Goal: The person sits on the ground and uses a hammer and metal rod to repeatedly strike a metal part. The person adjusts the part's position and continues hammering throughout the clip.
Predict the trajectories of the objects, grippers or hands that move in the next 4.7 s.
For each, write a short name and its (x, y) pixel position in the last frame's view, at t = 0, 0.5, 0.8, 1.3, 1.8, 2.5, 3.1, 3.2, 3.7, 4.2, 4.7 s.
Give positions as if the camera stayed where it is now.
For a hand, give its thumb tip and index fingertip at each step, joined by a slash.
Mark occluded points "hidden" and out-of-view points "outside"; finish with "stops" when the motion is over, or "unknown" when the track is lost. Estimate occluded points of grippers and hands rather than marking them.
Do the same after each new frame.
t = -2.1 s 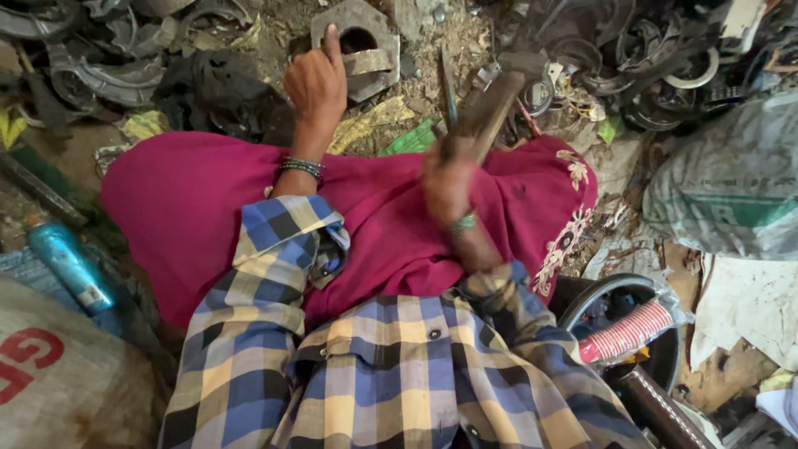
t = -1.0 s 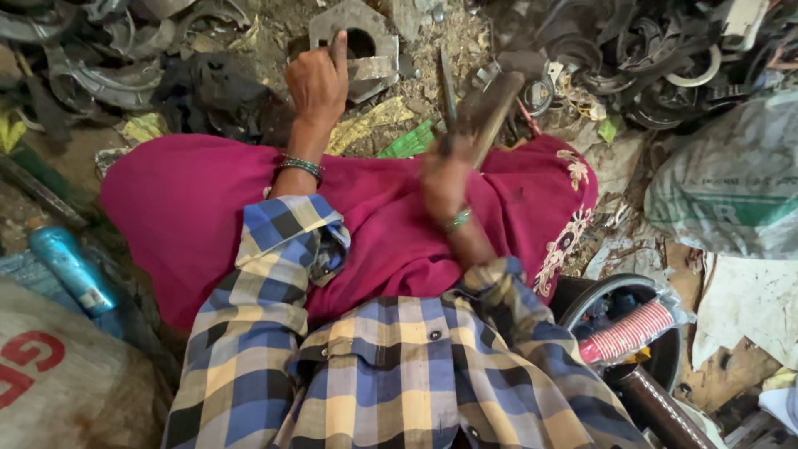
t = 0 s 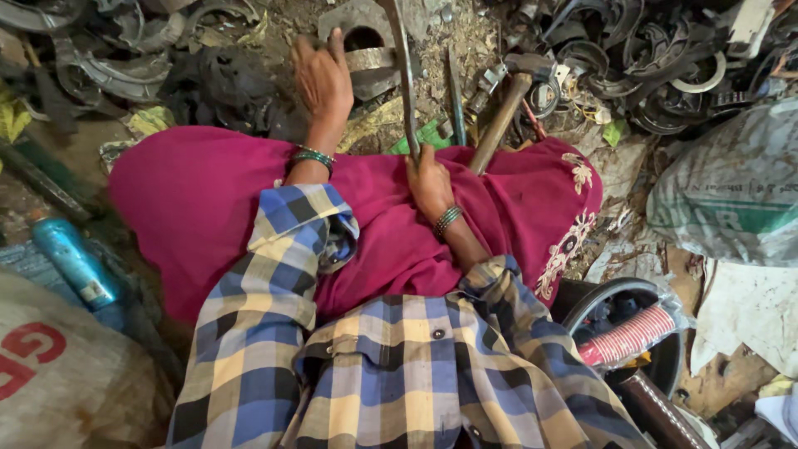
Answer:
long curved metal blade: (405, 69) (404, 60) (665, 87) (485, 50) (437, 61) (470, 66) (463, 60) (541, 50) (435, 64) (421, 63) (448, 77)
curved metal band piece: (369, 59) (375, 54) (387, 53) (387, 56) (382, 63) (379, 66) (388, 68) (391, 74) (388, 74) (392, 70) (394, 68)
left hand: (340, 26)/(329, 46) (364, 70)/(358, 36) (372, 74)/(368, 45) (358, 63)/(359, 59) (361, 63)/(361, 58) (352, 65)/(352, 68) (363, 67)/(363, 71) (365, 67)/(367, 68) stops
right hand: (405, 155)/(421, 145) (408, 149)/(421, 136) (512, 112)/(528, 97) (453, 130)/(465, 120) (431, 141)/(446, 131) (443, 140)/(459, 131) (438, 137)/(448, 130) (475, 125)/(481, 115) (428, 135)/(444, 123) (435, 125)/(448, 117) (432, 125)/(443, 114)

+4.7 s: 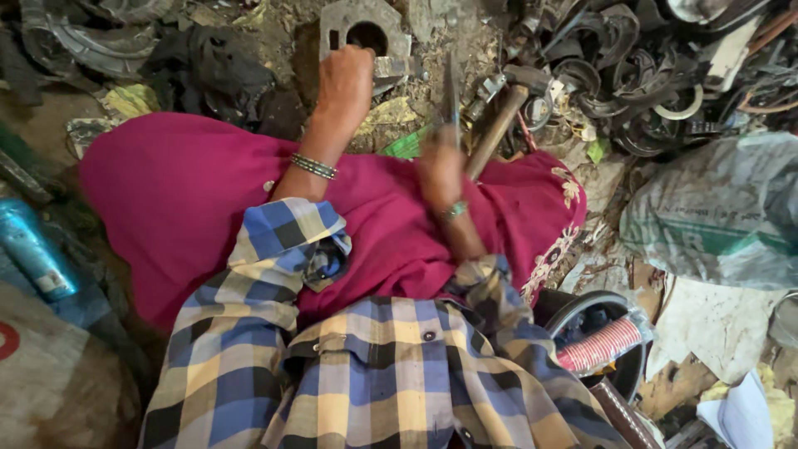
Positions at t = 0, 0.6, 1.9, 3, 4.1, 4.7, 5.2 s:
long curved metal blade: (446, 81) (498, 99) (434, 71) (440, 81) (630, 154) (633, 191) (653, 161)
right hand: (426, 128)/(438, 118) (441, 127)/(452, 117) (434, 140)/(451, 134) (430, 142)/(445, 129) (466, 148)/(479, 135) (474, 150)/(481, 142) (519, 147)/(519, 135)

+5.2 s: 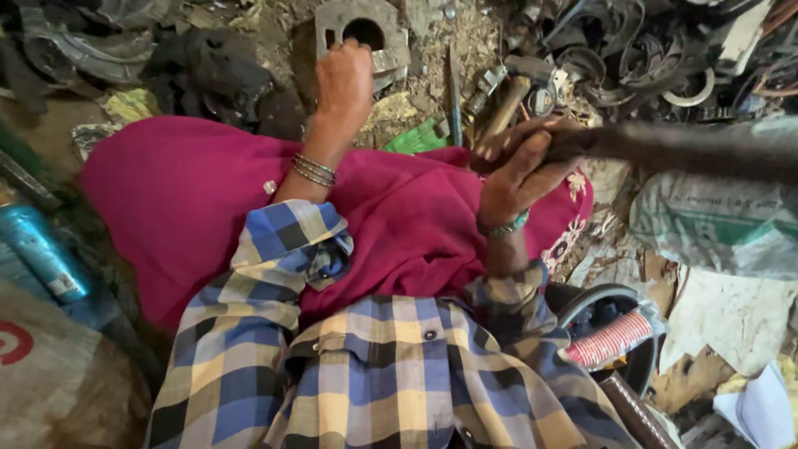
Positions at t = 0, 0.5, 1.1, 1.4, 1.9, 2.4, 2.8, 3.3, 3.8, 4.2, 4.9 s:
long curved metal blade: (661, 150) (547, 59) (458, 61) (439, 72) (438, 70) (438, 70) (439, 71) (438, 68) (464, 54) (424, 56) (536, 77)
curved metal band piece: (389, 59) (390, 61) (386, 48) (388, 47) (385, 31) (368, 32) (370, 32) (380, 49) (387, 49) (389, 54) (387, 58)
left hand: (361, 56)/(364, 55) (361, 59)/(363, 61) (356, 55)/(361, 39) (389, 67)/(378, 33) (405, 49)/outside (383, 27)/(364, 14) (371, 23)/(362, 22) (369, 16)/(360, 35) (364, 10)/(352, 50) (364, 14)/(357, 57) (363, 23)/(354, 64)
right hand: (522, 139)/(522, 127) (481, 129)/(493, 118) (429, 135)/(443, 134) (418, 137)/(431, 131) (419, 136)/(430, 134) (418, 134)/(429, 133) (418, 135)/(429, 134) (417, 134)/(429, 127) (430, 141)/(447, 130) (423, 154)/(439, 143) (464, 156)/(475, 142)

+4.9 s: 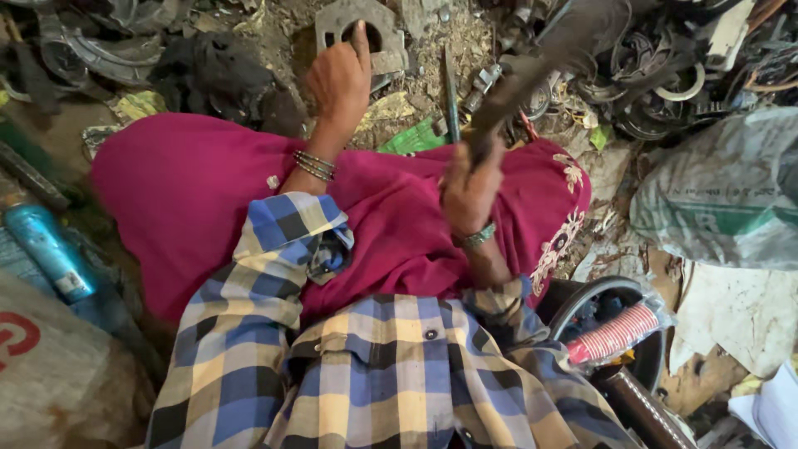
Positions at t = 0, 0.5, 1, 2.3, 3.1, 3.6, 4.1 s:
long curved metal blade: (530, 75) (502, 63) (452, 63) (604, 84) (417, 74) stops
curved metal band piece: (385, 62) (382, 56) (382, 58) (383, 59) (362, 45) (349, 50) (367, 49)
left hand: (361, 29)/(353, 70) (355, 22)/(345, 65) (357, 24)/(348, 67) (359, 24)/(347, 66) (346, 20)/(328, 16) (368, 46)/(351, 43) (355, 40)/(327, 22)
right hand: (462, 154)/(473, 141) (460, 144)/(472, 133) (437, 145)/(452, 137) (467, 143)/(480, 127) (413, 155)/(424, 148) (409, 154)/(417, 149) (409, 150)/(420, 142)

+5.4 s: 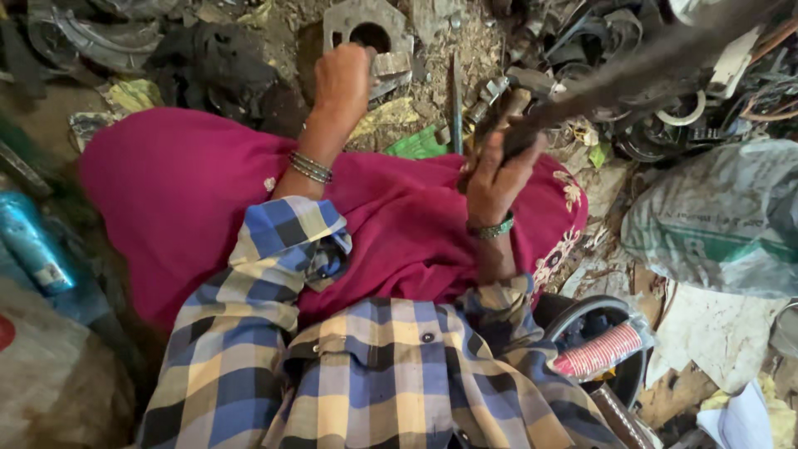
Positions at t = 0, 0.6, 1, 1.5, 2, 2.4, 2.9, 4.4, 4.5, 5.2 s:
long curved metal blade: (630, 77) (623, 91) (507, 77) (489, 78) (479, 74) (415, 73) (414, 77) (454, 92) stops
curved metal band piece: (390, 62) (391, 63) (390, 62) (393, 62) (388, 65) (374, 51) (383, 63) hidden hidden hidden
right hand: (489, 141)/(507, 127) (466, 143)/(483, 133) (461, 145)/(480, 133) (449, 151)/(465, 140) (438, 147)/(454, 142) (414, 150)/(428, 139) (413, 149)/(431, 138) (419, 133)/(436, 115) (420, 136)/(432, 120) (569, 86)/(613, 71)

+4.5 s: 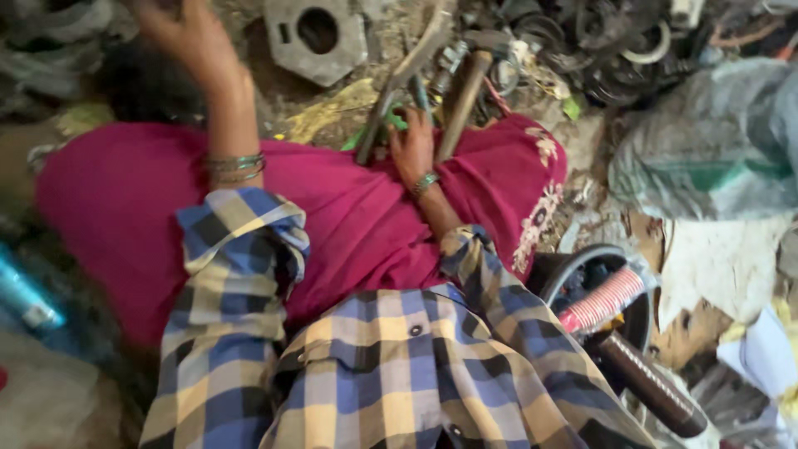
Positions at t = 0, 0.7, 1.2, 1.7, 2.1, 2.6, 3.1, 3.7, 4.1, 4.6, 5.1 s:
wooden-handled hammer: (470, 90) (470, 90) (470, 90) (470, 90) (470, 90) (470, 90) (468, 85) (471, 81) (528, 61) (386, 67) (544, 1)
dark round metal housing piece: hidden hidden hidden (543, 51) (489, 86) (383, 64) (346, 49) (347, 55) (348, 48) stops
left hand: outside (297, 47)/(275, 21) (316, 57)/(303, 34) (322, 55)/(310, 35) (403, 117)/(394, 66) (384, 96)/(363, 68) (344, 81)/(332, 52) (345, 81)/(336, 54) (347, 75)/(342, 52) (338, 67)/(339, 70) (337, 71)/(342, 76)
right hand: (391, 119)/(400, 101) (532, 43)/(573, 19) (552, 32)/(569, 30) (567, 31)/(607, 21) (500, 87)/(513, 67) (472, 94)/(489, 77) (466, 97)/(468, 89) (459, 85)/(456, 95) (490, 91)/(515, 83) (385, 112)/(400, 93) (491, 71)/(517, 54)

